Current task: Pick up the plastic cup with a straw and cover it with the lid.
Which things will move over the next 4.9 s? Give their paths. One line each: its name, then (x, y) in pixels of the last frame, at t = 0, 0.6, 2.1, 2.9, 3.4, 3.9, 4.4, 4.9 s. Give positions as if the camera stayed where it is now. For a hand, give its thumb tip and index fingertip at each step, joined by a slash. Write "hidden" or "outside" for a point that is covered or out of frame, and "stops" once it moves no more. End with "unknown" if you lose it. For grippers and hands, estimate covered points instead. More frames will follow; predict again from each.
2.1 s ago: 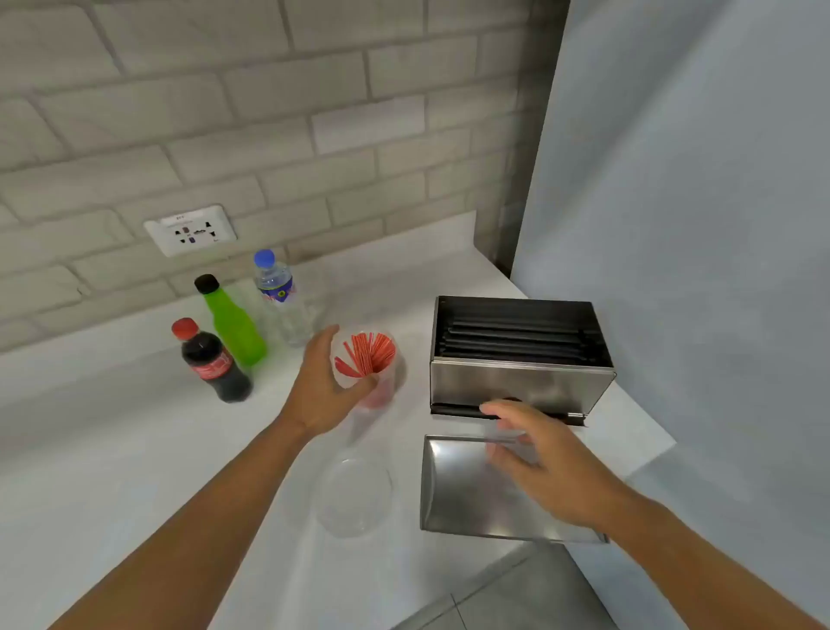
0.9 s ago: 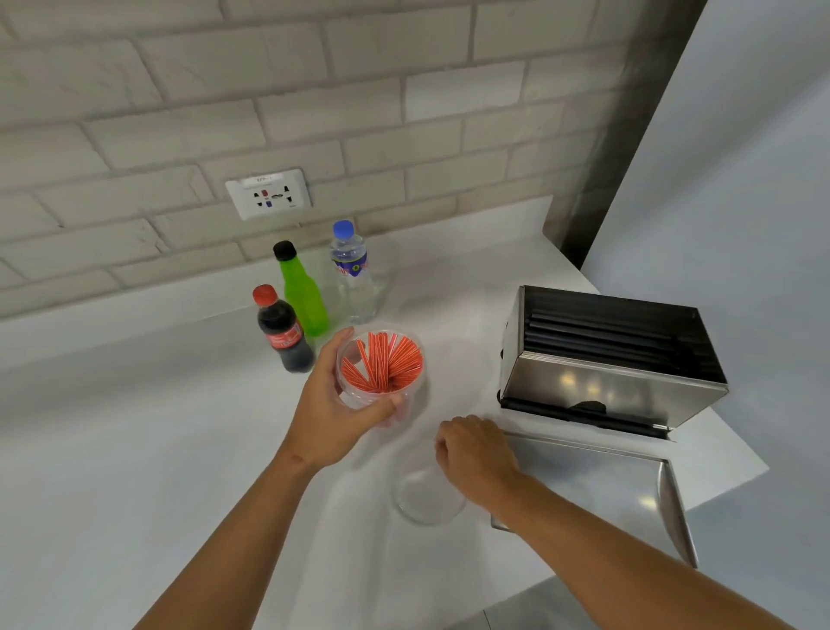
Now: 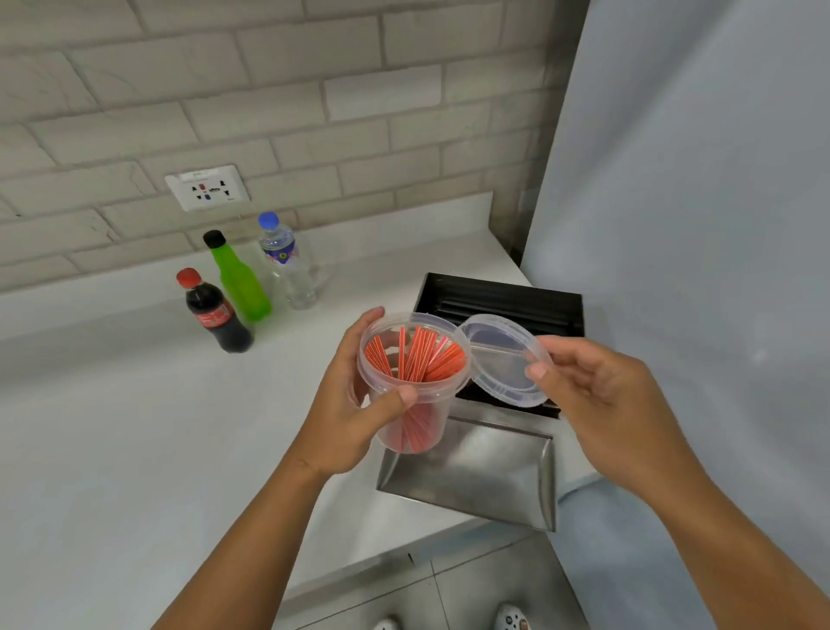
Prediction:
clear plastic cup of red straws: (415, 386) (470, 436) (459, 420) (468, 425) (480, 408) (469, 394) (487, 396) (485, 399)
clear round plastic lid: (504, 360) (514, 371) (490, 388) (521, 403) (534, 379) (504, 357) (514, 343) (488, 338)
left hand: (418, 383)/(383, 313) (456, 371)/(449, 321) (420, 377)/(449, 388) (430, 368)/(454, 381) (428, 348)/(474, 363) (411, 350)/(457, 358) (420, 357)/(450, 348) (433, 332)/(454, 297)
right hand: (532, 364)/(521, 343) (522, 410)/(513, 357) (487, 424)/(492, 395) (485, 409)/(492, 330) (492, 396)/(495, 313) (469, 370)/(463, 295) (514, 352)/(520, 281) (543, 325)/(503, 305)

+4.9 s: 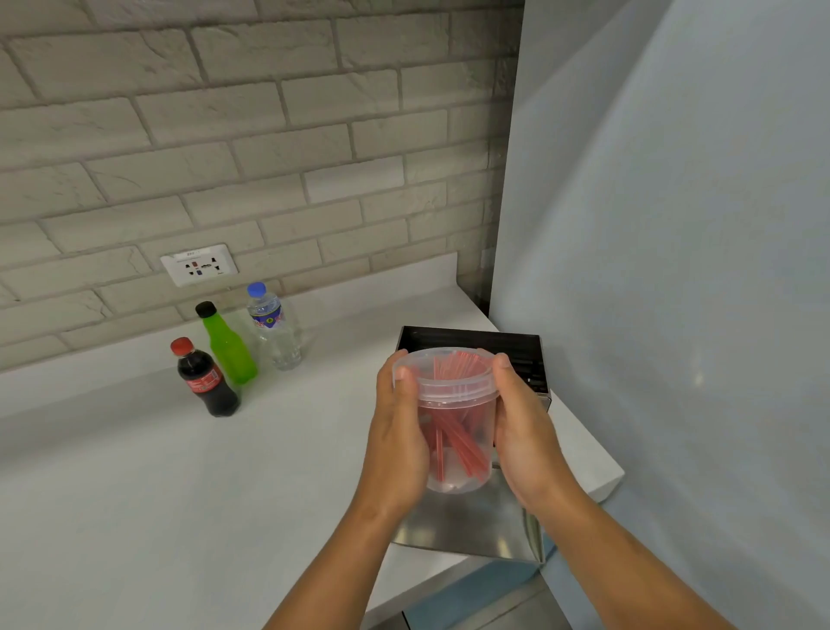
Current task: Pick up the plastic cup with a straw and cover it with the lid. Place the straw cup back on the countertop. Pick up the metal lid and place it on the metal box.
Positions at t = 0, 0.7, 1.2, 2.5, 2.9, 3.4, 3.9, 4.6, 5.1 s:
clear plastic cup of red straws: (453, 422) (452, 433) (426, 444) (389, 421) (331, 408) (297, 423) stops
clear round plastic lid: (449, 370) (447, 384) (431, 394) (399, 395) (329, 393) (294, 411) stops
curved stainless steel lid: (467, 517) (467, 517) (467, 517) (467, 517) (467, 517) (467, 517) (467, 517) (462, 513) (444, 495)
left hand: (405, 369)/(422, 342) (411, 380)/(425, 361) (385, 374)/(418, 363) (342, 403)/(363, 409) (300, 395)/(307, 384) (268, 415)/(271, 409) (295, 428)/(298, 418) (401, 484)/(385, 455) (382, 451)/(377, 429)
right hand: (495, 358)/(465, 346) (491, 379)/(476, 358) (428, 415)/(430, 357) (427, 392)/(407, 396) (354, 387)/(352, 379) (322, 420)/(318, 421) (376, 421)/(377, 405) (505, 492)/(525, 464) (493, 486)/(501, 486)

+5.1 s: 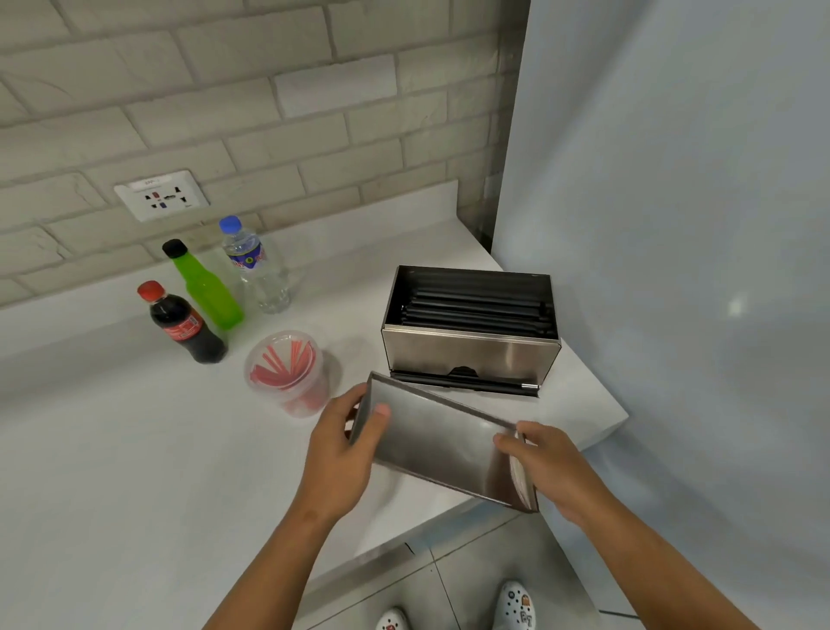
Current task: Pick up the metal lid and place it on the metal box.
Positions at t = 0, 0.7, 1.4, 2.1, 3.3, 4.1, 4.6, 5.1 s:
curved stainless steel lid: (444, 440) (432, 351) (460, 295) (465, 286) (474, 294) (474, 293) (471, 300) (472, 301)
left hand: (378, 405)/(372, 380) (364, 331)/(342, 301) (397, 281)/(380, 291) (413, 271)/(398, 303) (424, 272)/(409, 302) (440, 324)/(414, 276) (426, 337)/(414, 285) (427, 338)/(417, 290)
right hand: (496, 434)/(503, 432) (546, 379)/(508, 398) (553, 318)/(549, 338) (544, 275)/(562, 311) (543, 299)/(559, 322) (529, 349)/(552, 291) (537, 347)/(554, 297) (538, 348)/(553, 299)

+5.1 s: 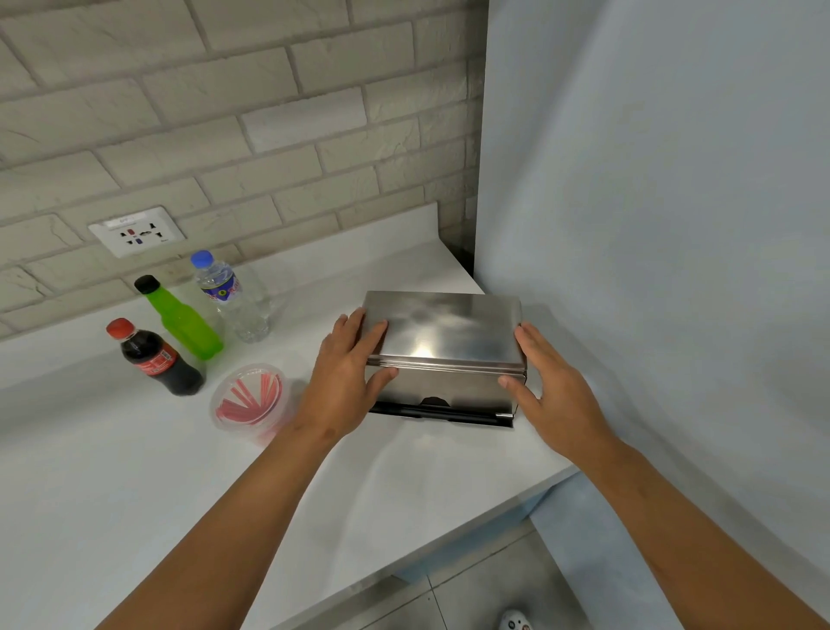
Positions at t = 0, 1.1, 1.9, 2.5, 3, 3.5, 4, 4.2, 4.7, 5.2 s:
curved stainless steel lid: (442, 329) (436, 330) (438, 331) (444, 330) (443, 329) (440, 331) (443, 340) (442, 353) (435, 351) (414, 295)
steel straw dispenser box: (441, 384) (441, 384) (441, 384) (441, 384) (441, 384) (441, 384) (447, 396) (451, 411) (448, 409) (428, 347)
left hand: (392, 370)/(382, 321) (469, 378)/(484, 340) (460, 338)/(456, 311) (404, 338)/(416, 316) (368, 331)/(361, 304) (365, 336)/(358, 312) (367, 353)/(355, 329) (374, 378)/(353, 348) (382, 383)/(343, 352) (368, 316)/(333, 297)
right hand: (504, 378)/(519, 327) (508, 383)/(504, 343) (503, 336)/(511, 299) (502, 336)/(509, 300) (396, 321)/(392, 294) (405, 325)/(401, 305) (494, 348)/(517, 307) (477, 369)/(522, 314) (470, 378)/(504, 315) (443, 312)/(475, 262)

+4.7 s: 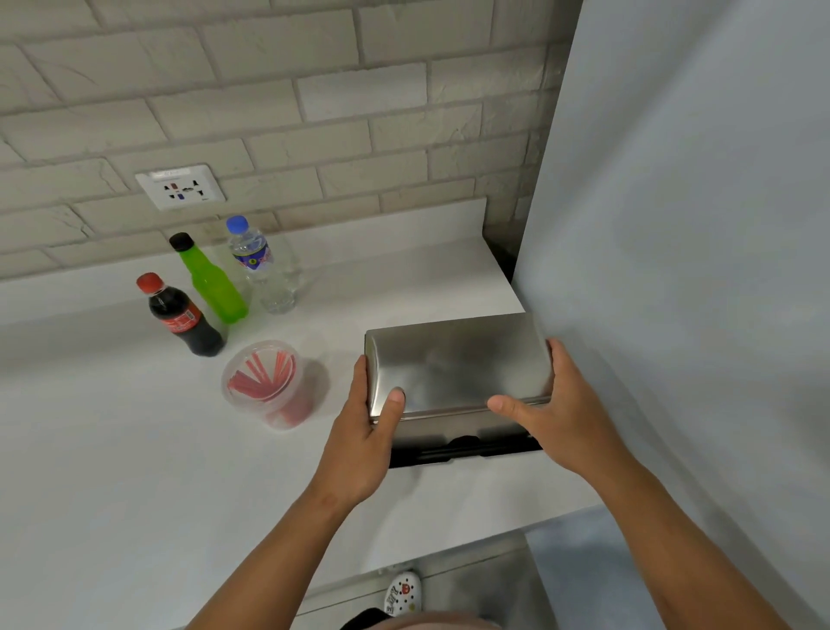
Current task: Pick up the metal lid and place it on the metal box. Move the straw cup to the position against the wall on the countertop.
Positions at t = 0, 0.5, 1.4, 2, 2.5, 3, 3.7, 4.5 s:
clear plastic cup of red straws: (270, 386) (270, 386) (270, 386) (270, 386) (270, 386) (270, 386) (270, 386) (314, 376)
clear round plastic lid: (261, 374) (261, 374) (261, 374) (261, 374) (261, 374) (261, 374) (261, 374) (303, 362)
curved stainless steel lid: (458, 365) (446, 300) (435, 216) (434, 209) stops
steel straw dispenser box: (460, 426) (450, 354) (442, 264) (440, 256) (440, 257) (438, 249) stops
left hand: (395, 391)/(362, 348) (393, 315)/(361, 286) (395, 228)/(372, 212) (395, 219)/(374, 206) (394, 220)/(372, 209) (388, 247)/(368, 234) (258, 338)/(270, 321) (287, 392)/(277, 333)
right hand: (490, 401)/(540, 337) (473, 323)/(517, 273) (455, 226)/(491, 204) (454, 220)/(489, 196) (454, 219)/(489, 196) (462, 253)/(499, 221) (339, 365)/(346, 331) (310, 388)/(321, 347)

